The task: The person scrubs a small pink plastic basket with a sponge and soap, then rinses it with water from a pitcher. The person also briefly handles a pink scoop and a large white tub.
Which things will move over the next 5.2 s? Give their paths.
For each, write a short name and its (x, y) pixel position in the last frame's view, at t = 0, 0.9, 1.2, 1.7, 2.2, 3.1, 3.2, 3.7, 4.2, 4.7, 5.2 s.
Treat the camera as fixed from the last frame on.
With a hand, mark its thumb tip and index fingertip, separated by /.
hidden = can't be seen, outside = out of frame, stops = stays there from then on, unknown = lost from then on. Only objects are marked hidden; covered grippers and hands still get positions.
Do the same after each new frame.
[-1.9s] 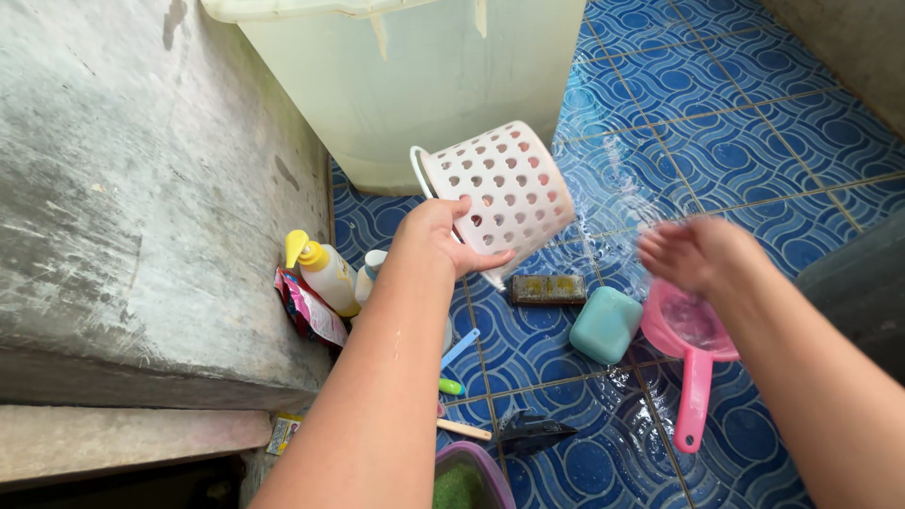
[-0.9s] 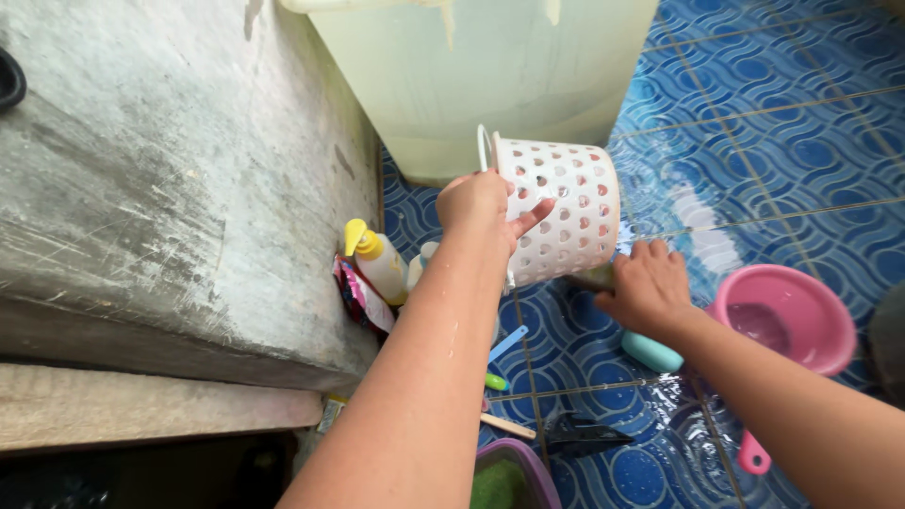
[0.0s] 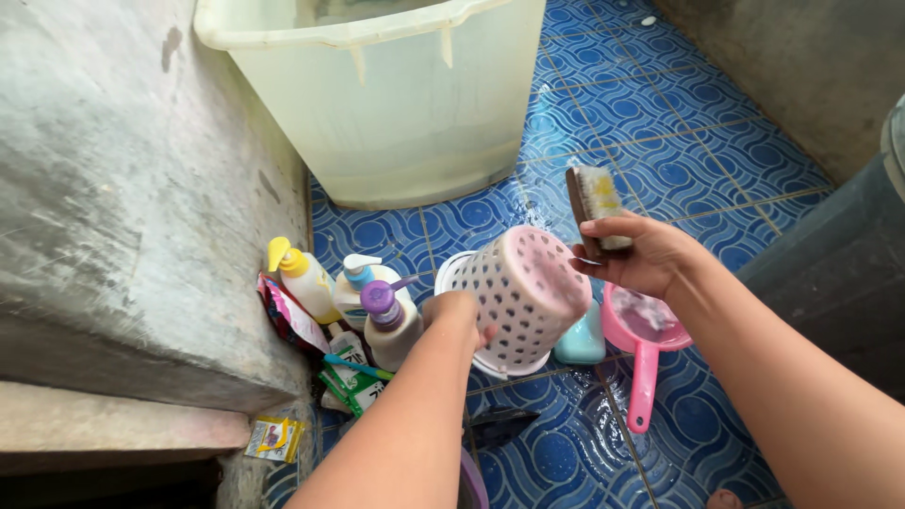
pink perforated plastic basket: (518, 300) (489, 325) (489, 325) (489, 325) (489, 325) (507, 307) (508, 310) (516, 300) (530, 273) (523, 208) (518, 160)
brown wooden scrub brush: (597, 212) (442, 274) (431, 279) (434, 286) (480, 267) (547, 262) (545, 266) (553, 258) (611, 245) (580, 127) outside
left hand: (463, 305)/(458, 300) (412, 298)/(377, 226) unknown
right hand: (589, 226)/(588, 218) (453, 274)/(431, 267) (439, 276)/(420, 281) (442, 280)/(421, 296) (492, 265)/(474, 278) (552, 282)/(554, 245) (551, 284)/(551, 246) (555, 279)/(561, 239) (599, 256)/(603, 258) (584, 154)/(587, 106) (638, 11)/outside

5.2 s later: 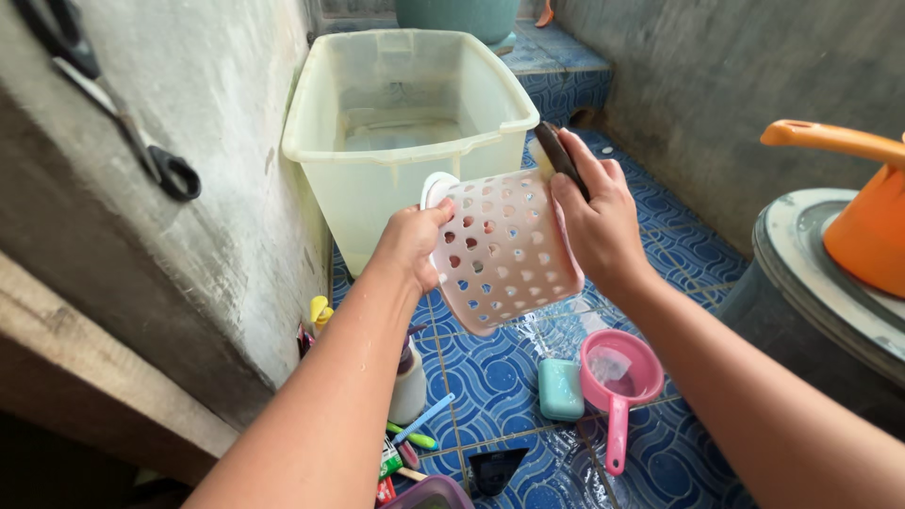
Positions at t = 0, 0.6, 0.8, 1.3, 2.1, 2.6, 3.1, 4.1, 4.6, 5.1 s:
pink perforated plastic basket: (505, 249) (479, 271) (474, 284) (496, 283) (477, 280) (477, 303) (466, 304) (462, 315) (464, 312) (443, 300)
brown wooden scrub brush: (557, 160) (531, 194) (502, 251) (527, 220) (557, 245) (522, 248) (515, 253) (490, 268) (508, 272) (502, 288)
left hand: (450, 204)/(462, 203) (440, 210)/(450, 218) (429, 221)/(442, 223) (435, 238)/(446, 240) (407, 281)/(429, 266) (413, 271)/(437, 264) (408, 259)/(436, 263) (394, 273)/(414, 286) (395, 270)/(413, 282) (368, 262)/(388, 274)
right hand: (561, 180)/(566, 132) (538, 222)/(521, 171) (525, 285)/(494, 236) (549, 258)/(529, 200) (560, 271)/(565, 219) (540, 276)/(524, 229) (530, 286)/(521, 235) (514, 312)/(495, 255) (522, 306)/(512, 252) (513, 327)/(505, 267)

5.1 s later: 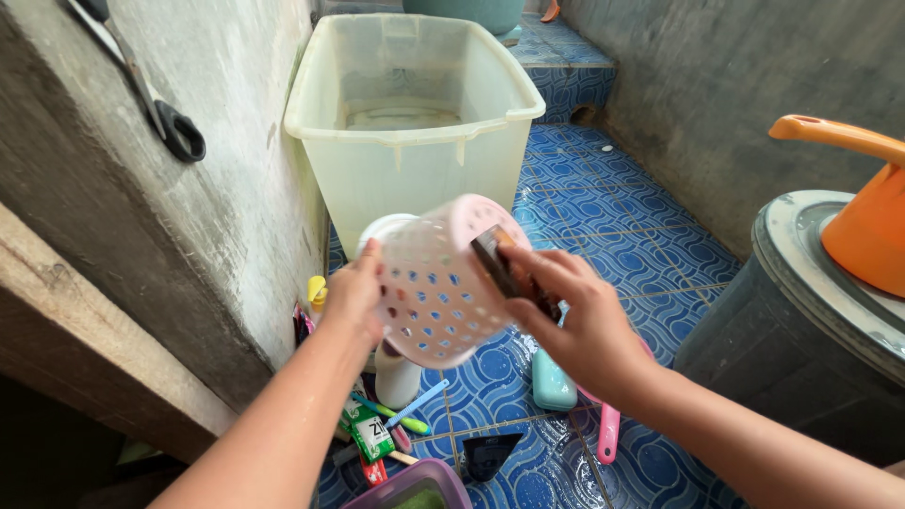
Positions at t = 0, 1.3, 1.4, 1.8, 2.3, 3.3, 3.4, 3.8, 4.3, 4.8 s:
pink perforated plastic basket: (445, 283) (472, 288) (480, 292) (474, 302) (508, 311) (498, 295) (501, 295) (505, 284) (500, 284) (493, 261)
brown wooden scrub brush: (509, 270) (567, 238) (572, 229) (523, 250) (543, 239) (548, 243) (553, 237) (561, 238) (552, 245) (505, 272)
left hand: (371, 242)/(390, 256) (397, 233)/(413, 251) (412, 227)/(419, 252) (459, 227)/(448, 265) (489, 240)/(491, 273) (461, 237)/(472, 236) (468, 234)/(478, 233) (457, 230)/(483, 225) (460, 217)/(512, 217) (422, 201)/(497, 203)
right hand: (518, 309)/(512, 250) (566, 260)/(570, 217) (571, 252)/(573, 206) (540, 280)/(527, 237) (559, 260)/(550, 226) (540, 280)/(541, 229) (543, 275)/(546, 227) (551, 270)/(554, 222) (545, 263)/(548, 222) (507, 306)/(501, 260)

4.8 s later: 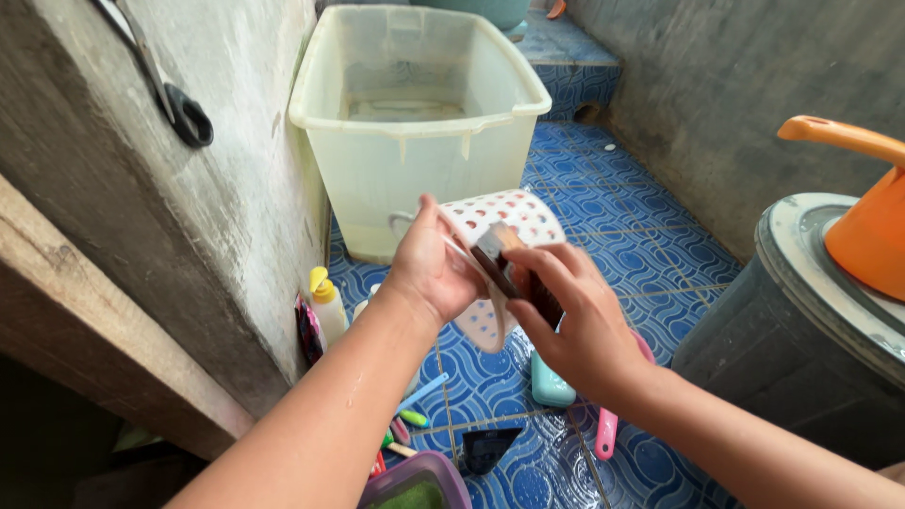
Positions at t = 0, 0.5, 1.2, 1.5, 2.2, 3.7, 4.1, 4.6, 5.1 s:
pink perforated plastic basket: (498, 257) (511, 274) (497, 271) (506, 285) (514, 249) (498, 284) (493, 262) (464, 222) (471, 220)
brown wooden scrub brush: (512, 269) (563, 225) (512, 256) (527, 244) (589, 209) (565, 235) (577, 219) (517, 269) (499, 266)
left hand: (427, 195)/(503, 199) (484, 214)/(515, 215) (463, 203)/(526, 212) (502, 212)/(540, 230) (478, 209)/(512, 201) (476, 187)/(548, 212) (423, 184)/(511, 191) (387, 172)/(466, 157) (388, 182)/(468, 167)
right hand: (513, 303)/(508, 257) (557, 263)/(563, 218) (507, 290)/(517, 241) (522, 267)/(530, 221) (572, 240)/(588, 200) (554, 244)/(566, 220) (560, 247)/(578, 210) (518, 302)/(521, 254) (513, 308)/(503, 264)

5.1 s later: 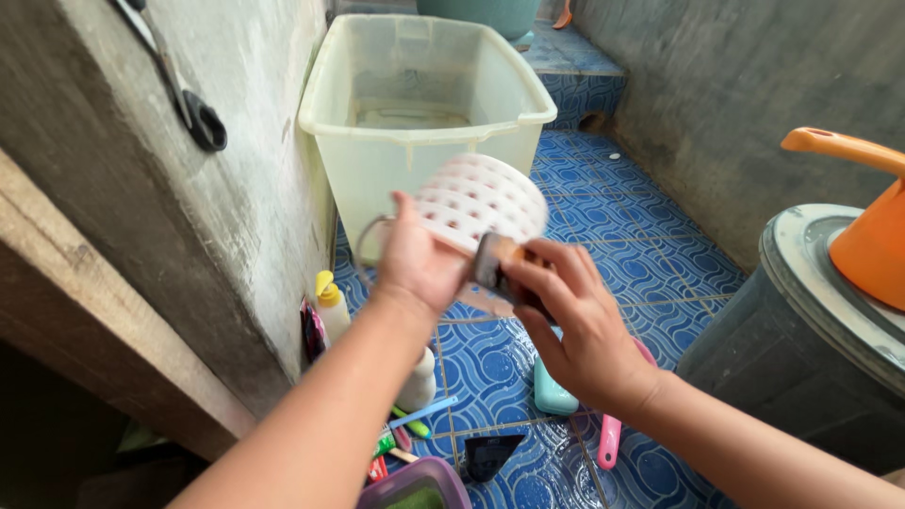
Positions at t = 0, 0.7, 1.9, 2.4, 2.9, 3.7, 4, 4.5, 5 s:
pink perforated plastic basket: (478, 223) (488, 208) (512, 256) (516, 273) (519, 242) (515, 236) (509, 244) (500, 252) (496, 254)
brown wooden scrub brush: (506, 269) (566, 235) (526, 217) (528, 230) (519, 261) (605, 201) (542, 212) (570, 201) (572, 203)
left hand: (397, 184)/(475, 171) (392, 174)/(474, 156) (452, 192)/(520, 189) (480, 219)/(514, 199) (474, 223)/(505, 211) (437, 235)/(460, 220) (434, 240)/(460, 228) (426, 230)/(455, 219) (421, 233)/(450, 221)
right hand: (520, 311)/(510, 267) (557, 266)/(569, 223) (540, 265)/(543, 223) (534, 274)/(539, 225) (521, 303)/(522, 257) (587, 238)/(613, 188) (552, 254)/(549, 209) (568, 237)/(579, 189) (575, 243)/(579, 196)

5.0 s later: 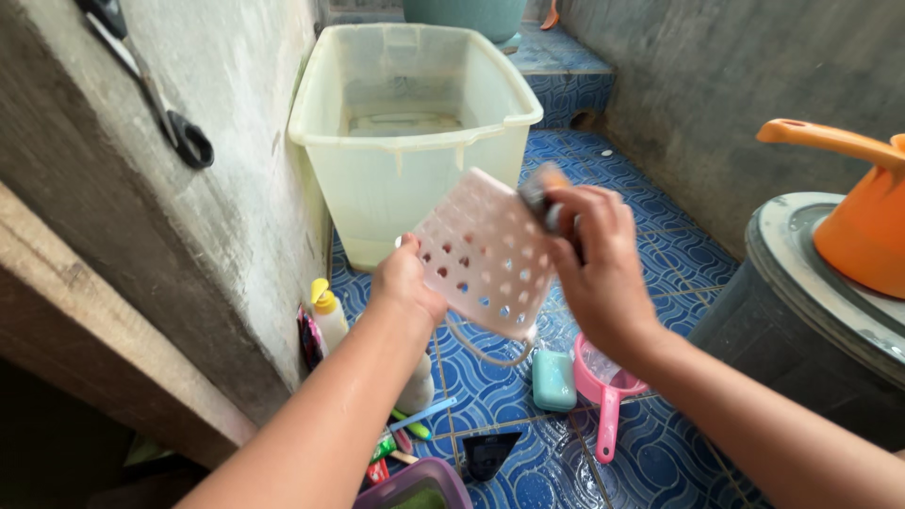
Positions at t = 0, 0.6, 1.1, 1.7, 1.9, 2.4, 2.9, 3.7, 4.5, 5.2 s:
pink perforated plastic basket: (484, 254) (477, 249) (476, 260) (465, 253) (505, 283) (457, 239) (491, 237) (493, 271) (553, 266) (541, 186)
brown wooden scrub brush: (549, 201) (571, 228) (543, 222) (551, 238) (583, 220) (569, 237) (596, 208) (583, 204) (639, 234) (640, 230)
left hand: (409, 237)/(438, 224) (397, 223)/(428, 217) (398, 214)/(432, 216) (382, 218)/(418, 217) (424, 227)/(456, 233) (367, 212)/(399, 209) (401, 173)/(437, 194) (450, 198)/(471, 216) (581, 239)/(540, 251) (497, 212)/(457, 148)
right hand: (553, 239)/(555, 194) (570, 243)/(577, 212) (544, 244)/(548, 204) (552, 258)/(557, 221) (577, 232)/(589, 199) (556, 254)/(569, 225) (598, 204)/(594, 184) (588, 225)/(591, 189) (644, 204)/(617, 206) (616, 223)/(619, 197)

